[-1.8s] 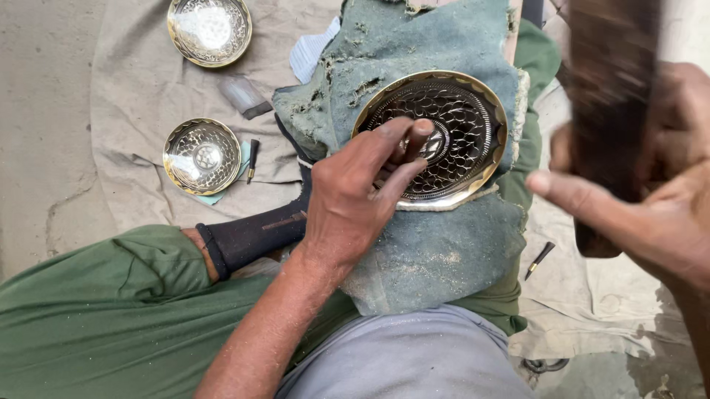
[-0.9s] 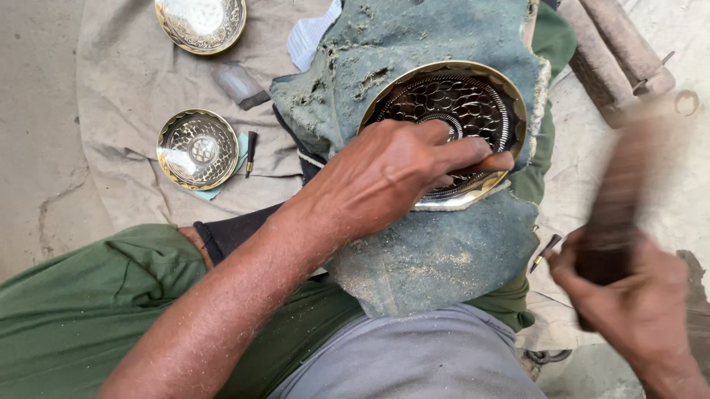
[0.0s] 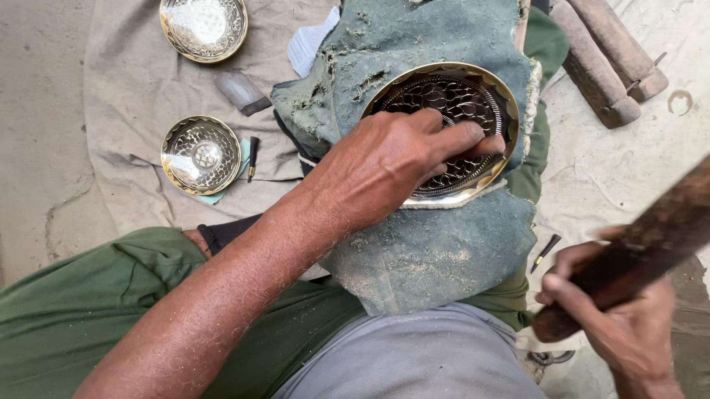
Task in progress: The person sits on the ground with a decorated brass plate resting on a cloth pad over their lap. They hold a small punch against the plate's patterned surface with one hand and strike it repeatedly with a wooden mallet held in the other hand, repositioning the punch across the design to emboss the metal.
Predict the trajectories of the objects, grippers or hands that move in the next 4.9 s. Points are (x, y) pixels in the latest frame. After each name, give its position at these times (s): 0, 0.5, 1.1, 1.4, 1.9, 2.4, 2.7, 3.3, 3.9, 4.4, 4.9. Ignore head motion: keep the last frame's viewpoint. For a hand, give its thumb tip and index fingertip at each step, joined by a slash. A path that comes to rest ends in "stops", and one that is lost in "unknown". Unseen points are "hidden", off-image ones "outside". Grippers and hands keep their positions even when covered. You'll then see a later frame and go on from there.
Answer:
wooden mallet: (641, 246) (638, 228) (597, 101) (514, 122) (488, 129) (649, 133) (571, 136) (616, 237) (625, 241) (542, 234) (567, 139)
small wooden punch: (479, 147) (479, 153) (431, 133) (395, 143) (372, 160) (430, 139) (436, 137) (472, 173) (467, 153) (468, 169) (440, 142)
left hand: (443, 159)/(484, 131) (438, 154)/(472, 135) (422, 160)/(421, 120) (408, 159)/(388, 125) (401, 160)/(376, 163) (426, 169)/(428, 120) (425, 165)/(428, 116) (452, 175)/(465, 163) (443, 169)/(479, 135) (436, 159)/(472, 152) (421, 164)/(435, 126)
right hand: (555, 274)/(583, 248) (557, 248)/(573, 242) (577, 170)/(597, 127) (581, 140)/(564, 79) (577, 142)/(541, 64) (560, 215)/(586, 161) (572, 227)/(585, 187) (532, 271)/(543, 269) (556, 284)/(581, 260) (515, 285)/(535, 275) (559, 222)/(567, 200)

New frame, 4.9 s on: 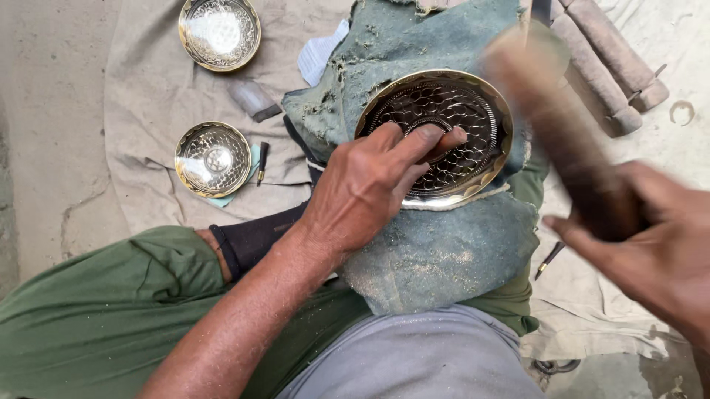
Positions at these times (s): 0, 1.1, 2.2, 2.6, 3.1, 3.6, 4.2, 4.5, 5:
wooden mallet: (566, 144) (566, 102) (675, 200) (695, 113) (679, 177) (652, 257) (571, 151) (595, 152) (640, 238)
small wooden punch: (444, 146) (415, 201) (435, 146) (441, 148) (477, 162) (488, 172) (454, 147) (462, 150) (488, 178)
left hand: (425, 167)/(439, 131) (407, 215)/(409, 186) (439, 173)/(433, 126) (446, 174)/(439, 128) (455, 184)/(473, 141) (458, 186)/(505, 154) (441, 177)/(448, 131) (447, 176)/(471, 138) (472, 181)/(485, 165)
right hand: (559, 224)/(566, 203) (525, 179)/(567, 154) (596, 207)/(631, 184) (608, 206)/(640, 182) (592, 262)/(614, 252) (567, 251)/(587, 247) (615, 222)/(625, 207) (603, 220)/(625, 197) (556, 249)/(572, 243)

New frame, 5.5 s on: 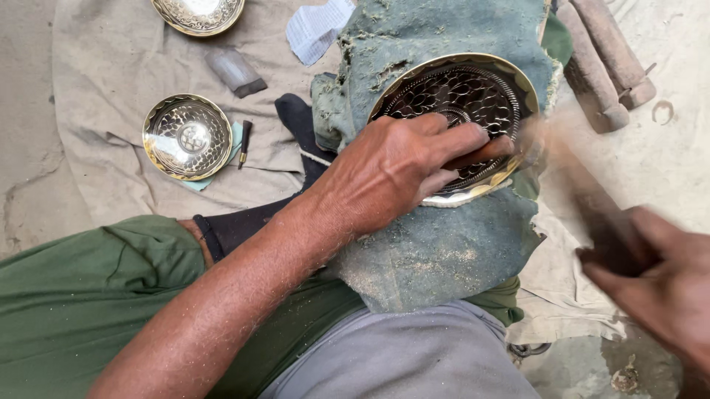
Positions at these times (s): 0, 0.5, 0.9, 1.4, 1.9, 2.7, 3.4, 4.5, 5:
wooden mallet: (588, 199) (636, 256) (623, 281) (618, 320) (510, 284) (510, 284) (640, 236) (601, 122) (567, 81)
small wooden punch: (486, 152) (498, 182) (494, 194) (510, 159) (452, 227) (461, 217) (467, 145) (456, 142) (421, 139)
left hand: (463, 172)/(487, 138) (495, 189)/(497, 173) (505, 204)/(476, 186) (472, 152)/(529, 154) (420, 238)/(437, 207) (434, 233)/(451, 204) (454, 170)/(472, 122) (439, 166)/(450, 120) (429, 161)/(416, 122)
right hand: (570, 234)/(588, 232) (543, 272)/(557, 270) (530, 283)/(547, 275) (545, 280)/(569, 285) (555, 211)/(555, 203) (538, 182)/(533, 163) (570, 269)/(613, 214) (603, 202)/(611, 169) (620, 159)/(611, 116)

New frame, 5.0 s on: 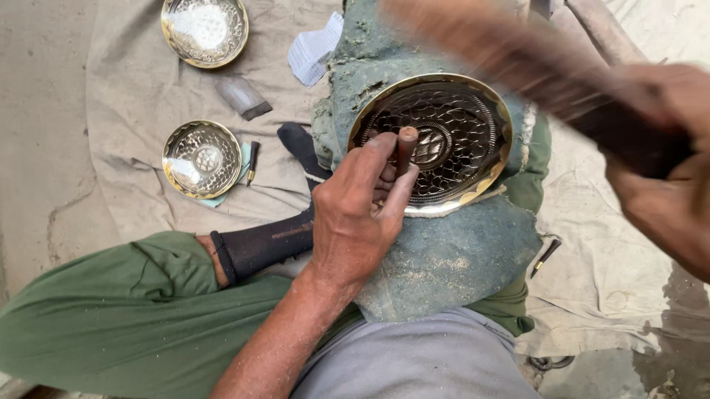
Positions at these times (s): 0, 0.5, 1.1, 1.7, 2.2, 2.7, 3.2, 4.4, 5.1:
wooden mallet: (549, 86) (542, 95) (571, 126) (612, 214) (652, 225) (523, 113) (472, 131) (640, 208) (605, 139)
small wooden punch: (404, 152) (397, 151) (434, 149) (479, 181) (404, 163) (385, 174) (380, 174) (490, 185) (417, 144)
left hand: (414, 173)/(397, 136) (415, 168)/(391, 132) (430, 180)/(423, 132) (451, 188)/(480, 169) (421, 178)/(415, 140) (415, 178)/(388, 165) (413, 173)/(388, 166) (465, 191)/(494, 176) (426, 172)/(411, 127)
right hand: (616, 161)/(602, 118) (645, 149)/(634, 124) (636, 194)/(618, 157) (574, 248)/(587, 248) (574, 244)/(589, 242) (634, 149)/(634, 98) (596, 112)/(549, 68) (585, 238)/(599, 240) (593, 207)/(614, 196)

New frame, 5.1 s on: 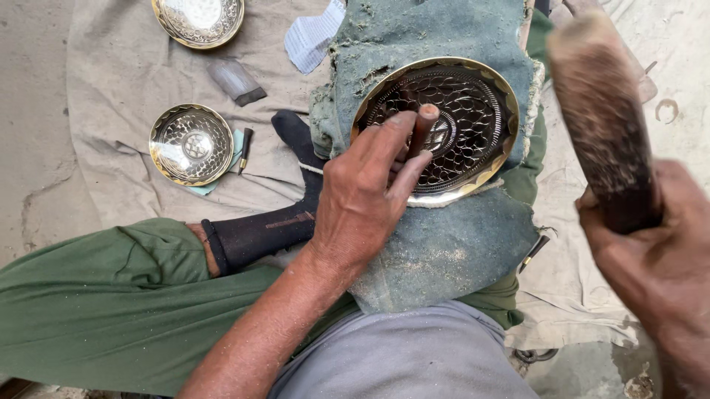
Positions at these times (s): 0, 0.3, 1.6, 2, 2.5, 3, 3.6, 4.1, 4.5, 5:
wooden mallet: (605, 133) (654, 79) (636, 65) (596, 112) (563, 114) (496, 97) (506, 104) (669, 148) (598, 238) (527, 241)
small wooden punch: (420, 131) (428, 133) (403, 140) (429, 135) (421, 136) (374, 149) (393, 141) (453, 141) (352, 170) (402, 249)
left hand: (428, 160)/(415, 113) (430, 161)/(423, 114) (418, 156)/(405, 116) (422, 165)/(422, 116) (418, 164)/(413, 115) (399, 157)/(370, 132) (408, 156)/(391, 123) (433, 171)/(446, 131) (374, 195)/(353, 148) (413, 234)/(410, 197)
right hand: (588, 201)/(608, 191) (602, 148)/(620, 114) (598, 158)/(626, 86) (587, 200)/(621, 126) (601, 184)/(602, 161) (586, 134)/(568, 46) (582, 147)/(558, 95) (579, 208)/(606, 185) (528, 256)/(550, 229) (500, 245)/(504, 232)

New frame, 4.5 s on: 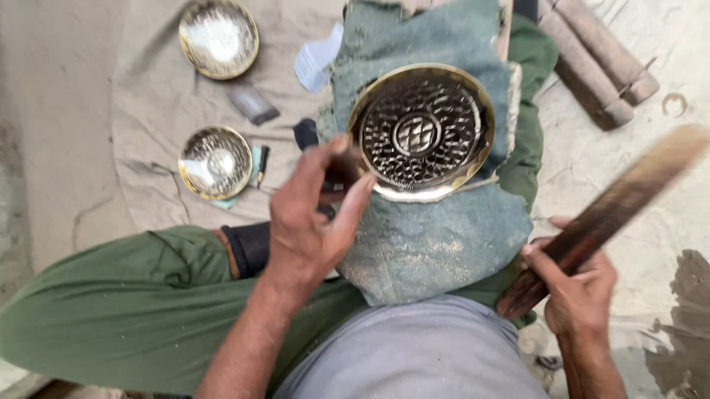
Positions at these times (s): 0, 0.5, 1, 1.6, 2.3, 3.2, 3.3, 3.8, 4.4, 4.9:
wooden mallet: (599, 225) (531, 234) (528, 239) (536, 249) (526, 246) (627, 213) (620, 204) (537, 188) (598, 166) (559, 187)
small wooden punch: (347, 164) (402, 239) (400, 219) (350, 231) (317, 170) (413, 153) (414, 153) (412, 149) (416, 148) (418, 150)
left hand: (368, 186)/(347, 144) (412, 226)/(406, 191) (401, 207)/(401, 180) (350, 217)/(361, 183) (344, 183)/(333, 150) (404, 172)/(412, 130) (404, 171)/(410, 128) (401, 173)/(403, 125) (403, 172)/(407, 123) (406, 173)/(414, 126)
right hand: (531, 247)/(552, 219) (504, 239)/(508, 226) (497, 249)/(504, 235) (504, 254)/(514, 245) (502, 258)/(507, 244) (539, 277)/(549, 262) (551, 265)/(564, 243) (578, 225)/(582, 194) (585, 231)/(571, 196) (588, 236)/(586, 194)

